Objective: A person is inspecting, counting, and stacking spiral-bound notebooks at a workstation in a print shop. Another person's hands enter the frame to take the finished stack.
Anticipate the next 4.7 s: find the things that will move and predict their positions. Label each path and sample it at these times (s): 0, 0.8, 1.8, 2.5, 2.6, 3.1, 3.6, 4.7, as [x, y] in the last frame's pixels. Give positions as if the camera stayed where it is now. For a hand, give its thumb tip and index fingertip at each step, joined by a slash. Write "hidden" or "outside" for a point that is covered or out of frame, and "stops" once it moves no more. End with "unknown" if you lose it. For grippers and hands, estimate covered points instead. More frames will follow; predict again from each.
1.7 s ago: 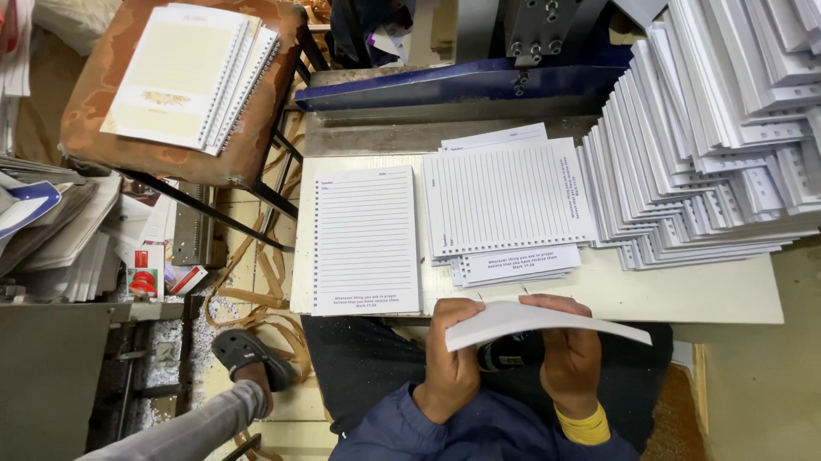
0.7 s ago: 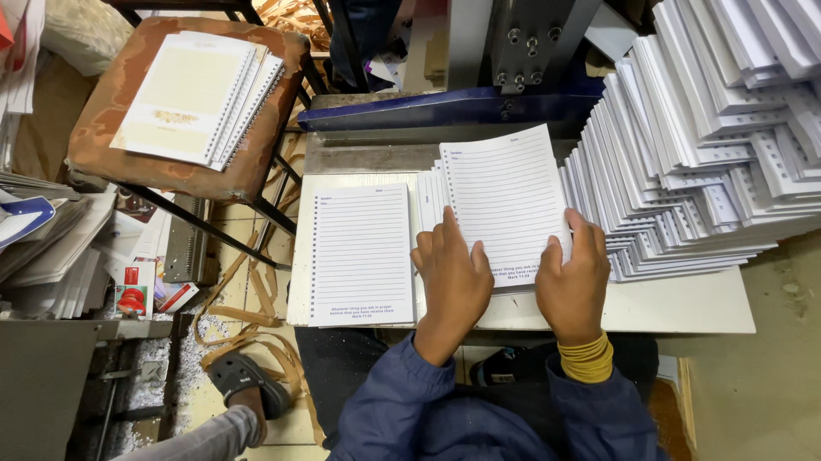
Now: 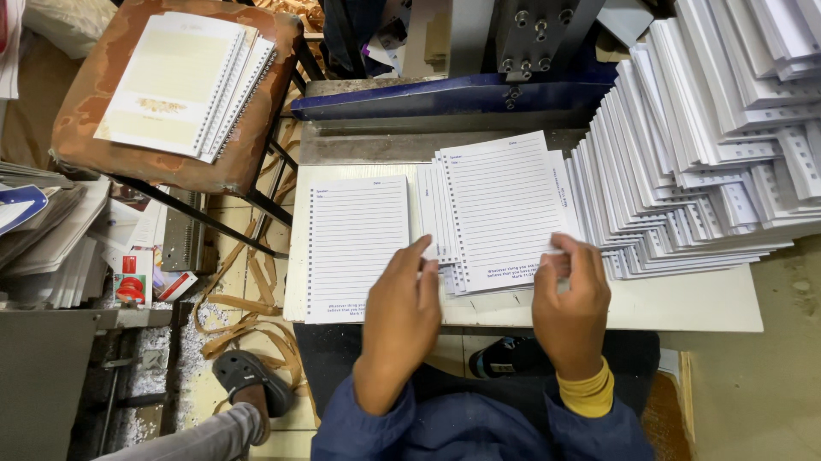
left hand: [429, 270]/[428, 246] [372, 263]/[372, 278] [396, 281]/[373, 278] [365, 282]/[356, 265] [375, 276]/[380, 271] [401, 277]/[370, 258] [367, 286]/[369, 246] [370, 290]/[356, 244]
right hand: [554, 265]/[556, 246] [401, 323]/[412, 331] stops

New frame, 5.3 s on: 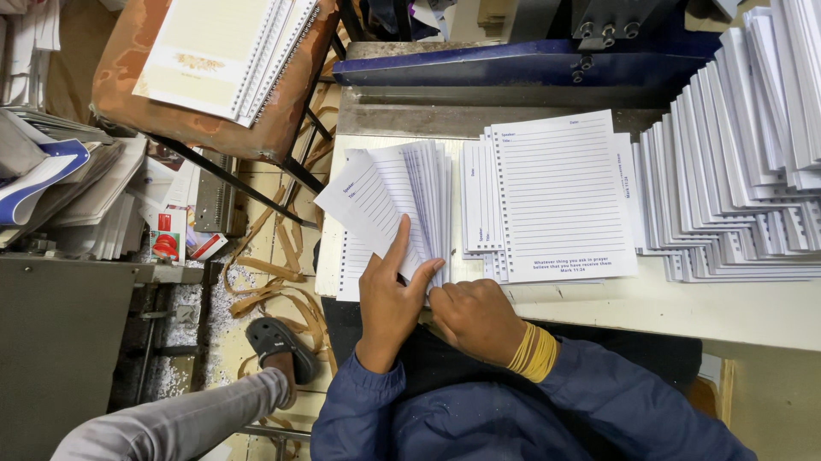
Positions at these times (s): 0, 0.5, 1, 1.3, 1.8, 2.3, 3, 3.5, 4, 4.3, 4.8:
left hand: [440, 270]/[401, 228] [414, 267]/[415, 231] [444, 272]/[404, 231] [442, 271]/[404, 232] [443, 268]/[404, 227] [415, 270]/[415, 233] [446, 272]/[401, 231] [446, 271]/[402, 230] [447, 271]/[402, 228] [446, 269]/[403, 228] [446, 264]/[402, 221]

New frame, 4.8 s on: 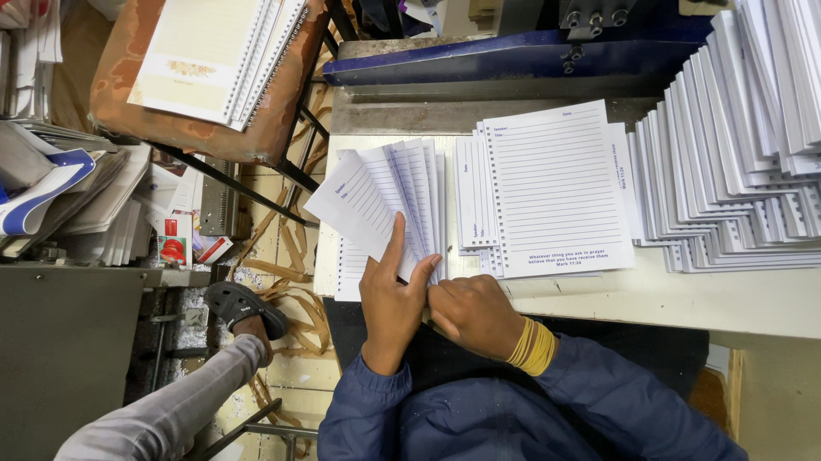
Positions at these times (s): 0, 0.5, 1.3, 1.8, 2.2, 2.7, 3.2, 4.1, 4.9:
bundle of lined punched pages: [372, 207] [373, 208] [363, 209] [363, 216] [360, 210] [355, 214] [354, 209] [355, 209] [374, 203]
left hand: [439, 261]/[395, 219] [440, 264]/[398, 225] [398, 272]/[402, 221] [387, 263]/[400, 226] [381, 261]/[385, 216] [372, 261]/[377, 217] [379, 252]/[367, 212] [425, 256]/[374, 209] [398, 262]/[406, 225]
right hand: [425, 313]/[440, 317] [423, 315]/[441, 317] [433, 319]/[455, 321] [431, 301]/[450, 316] [425, 316]/[440, 319] [411, 298]/[436, 319] [410, 302]/[431, 307] [415, 302]/[437, 307] [421, 301]/[439, 308]

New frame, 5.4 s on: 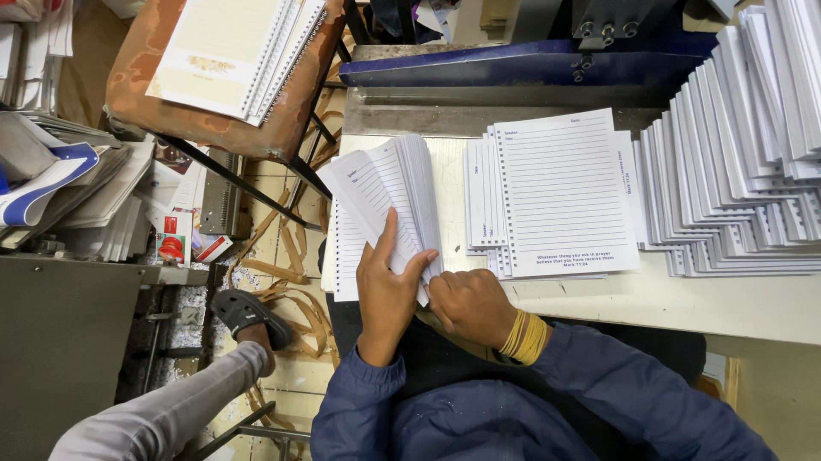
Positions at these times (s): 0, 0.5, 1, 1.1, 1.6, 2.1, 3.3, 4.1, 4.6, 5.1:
stack of lined notebook pages: [385, 225] [387, 224] [388, 224] [387, 224] [390, 222] [392, 222] [397, 220] [403, 217] [404, 217] [411, 235]
left hand: [436, 258]/[390, 219] [432, 256]/[387, 216] [405, 259]/[388, 212] [411, 255]/[409, 221] [435, 255]/[395, 219] [432, 256]/[395, 218] [435, 255]/[395, 217] [445, 258]/[393, 215] [437, 256]/[393, 214] [415, 265]/[374, 209]
right hand: [426, 302]/[446, 302] [425, 300]/[446, 304] [429, 300]/[447, 305] [431, 300]/[446, 304] [428, 303]/[446, 302] [427, 301]/[444, 301] [427, 301]/[446, 304] [437, 299]/[447, 306] [433, 298]/[446, 305] [445, 293]/[449, 300]

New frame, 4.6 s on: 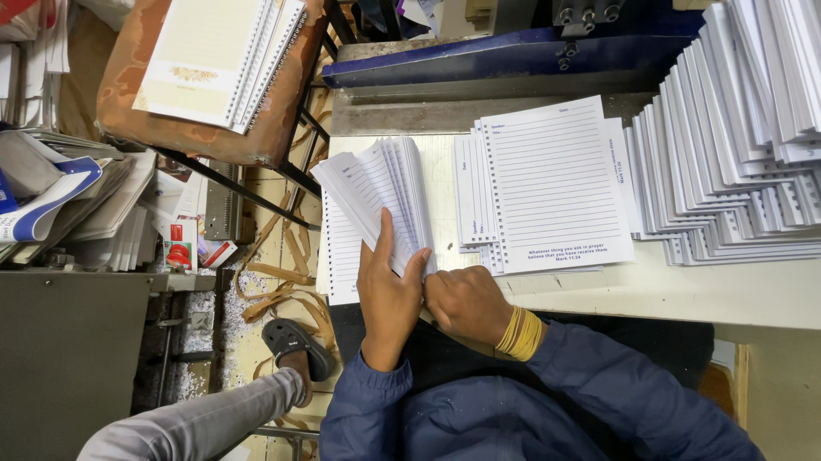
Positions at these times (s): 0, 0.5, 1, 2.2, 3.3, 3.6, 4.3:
bundle of lined punched pages: [367, 204] [362, 206] [364, 218] [554, 321] [510, 212] [556, 187] [556, 183]
left hand: [426, 257]/[381, 216] [404, 267]/[361, 213] [403, 276]/[364, 223] [476, 334]/[491, 319] [488, 299]/[476, 257] [452, 226]/[454, 211] [379, 273]/[387, 270]
right hand: [427, 298]/[441, 305] [437, 294]/[442, 301] [407, 231]/[403, 216] [569, 322]/[559, 307] [570, 301]/[575, 269] [660, 224]/[674, 185] [506, 315]/[500, 316]

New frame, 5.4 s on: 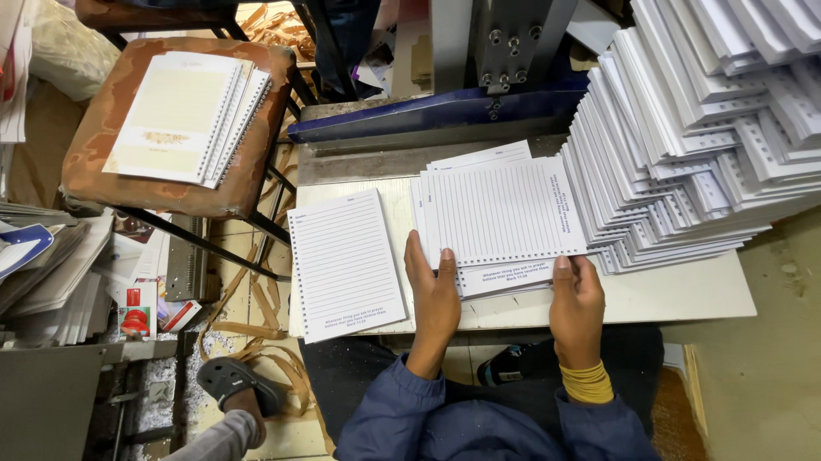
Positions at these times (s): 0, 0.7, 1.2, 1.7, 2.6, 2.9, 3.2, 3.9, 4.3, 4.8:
bundle of lined punched pages: [503, 213] [513, 280] [512, 281] [508, 282] [542, 348] [549, 359] [576, 364] [532, 384] [530, 381] [523, 356]
crisscrossed pile of page bundles: [499, 223] [508, 289] [507, 291] [509, 293] [544, 354] [553, 365] [580, 374] [536, 387] [534, 384] [527, 364]
left hand: [447, 256]/[414, 239] [470, 343]/[419, 309] [451, 358]/[411, 329] [463, 338]/[447, 331] [480, 366]/[467, 347] [476, 381]/[463, 348] [488, 405]/[485, 348] [489, 401]/[481, 365] [483, 393]/[480, 356] [476, 378]/[453, 350]
right hand: [566, 268]/[567, 265] [594, 319]/[596, 293] [613, 326]/[602, 313] [552, 334]/[552, 306] [592, 377]/[600, 341] [605, 395]/[618, 352] [639, 404]/[642, 351] [582, 384]/[571, 346] [581, 384]/[571, 346] [569, 403]/[588, 369]

